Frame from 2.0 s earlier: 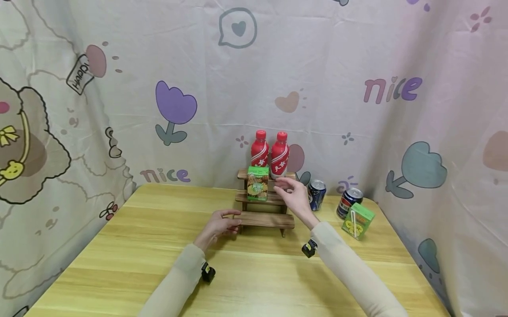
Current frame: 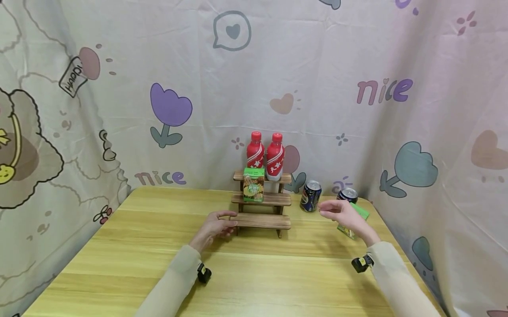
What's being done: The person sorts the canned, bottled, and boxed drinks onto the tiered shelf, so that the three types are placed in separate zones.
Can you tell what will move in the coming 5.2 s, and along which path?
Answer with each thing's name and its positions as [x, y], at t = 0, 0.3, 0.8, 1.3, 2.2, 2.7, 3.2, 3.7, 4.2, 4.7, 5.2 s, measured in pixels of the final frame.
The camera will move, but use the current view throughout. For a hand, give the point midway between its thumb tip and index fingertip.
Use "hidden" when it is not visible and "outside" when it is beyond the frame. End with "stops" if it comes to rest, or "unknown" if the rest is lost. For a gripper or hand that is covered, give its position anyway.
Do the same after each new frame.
green juice box with white straw: [353, 221] [353, 221] [353, 221] [353, 221] [352, 221] [352, 221] [345, 219] [338, 217] [330, 215] [323, 211] [316, 206]
right hand: [314, 211] [323, 210] [340, 209] [352, 209] [355, 213] [354, 217] unknown

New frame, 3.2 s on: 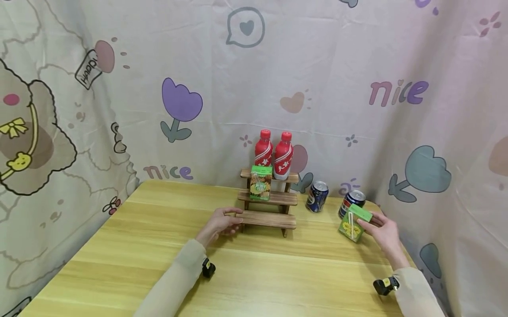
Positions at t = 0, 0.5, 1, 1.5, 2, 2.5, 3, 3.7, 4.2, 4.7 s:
green juice box with white straw: [353, 221] [346, 219] [337, 216] [331, 213] [325, 207] [320, 202] [319, 198] [313, 194] [304, 191] [298, 189]

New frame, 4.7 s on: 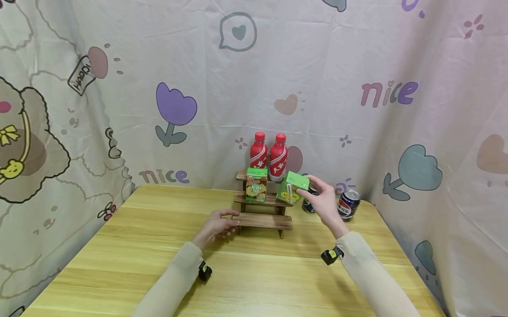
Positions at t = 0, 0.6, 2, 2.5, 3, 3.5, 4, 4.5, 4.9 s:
green juice box with white straw: [292, 189] [285, 188] [278, 186] stops
right hand: [293, 184] [284, 185] [277, 178] [277, 176] [278, 175] [278, 175] [280, 177] [285, 181] [291, 185]

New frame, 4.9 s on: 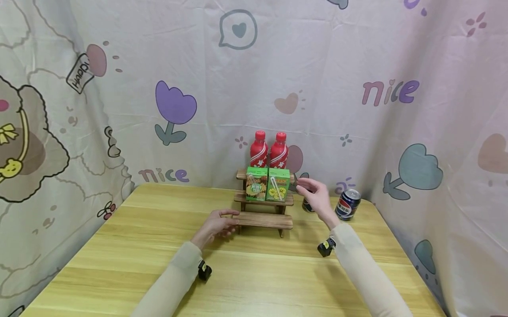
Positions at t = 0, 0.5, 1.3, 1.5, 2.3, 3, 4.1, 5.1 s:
right hand: [291, 184] [301, 188] [313, 189] [313, 189] [312, 189] [310, 191] [310, 193] [303, 196]

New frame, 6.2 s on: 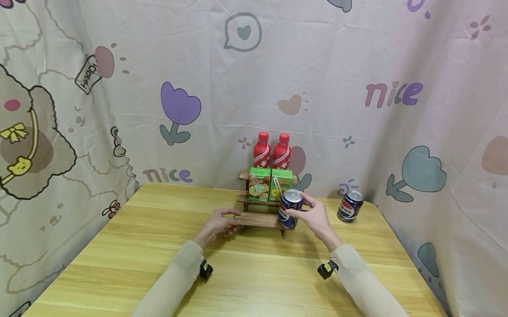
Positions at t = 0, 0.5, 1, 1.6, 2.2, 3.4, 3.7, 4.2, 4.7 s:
blue Pepsi can: [291, 209] [280, 209] [271, 210] [265, 209] [259, 208] stops
right hand: [287, 202] [276, 203] [265, 203] [258, 203] [252, 202] [250, 202] [252, 203] [262, 205] [276, 207]

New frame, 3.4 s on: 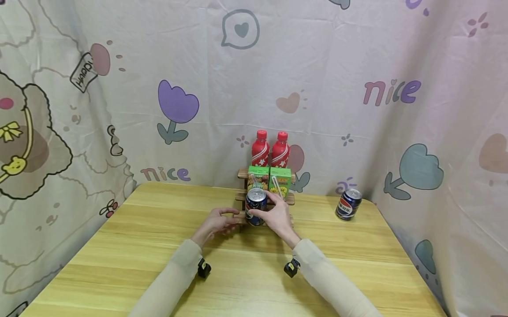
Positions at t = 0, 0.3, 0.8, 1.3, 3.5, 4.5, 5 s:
right hand: [249, 201] [251, 202] [260, 203] [275, 206] unknown

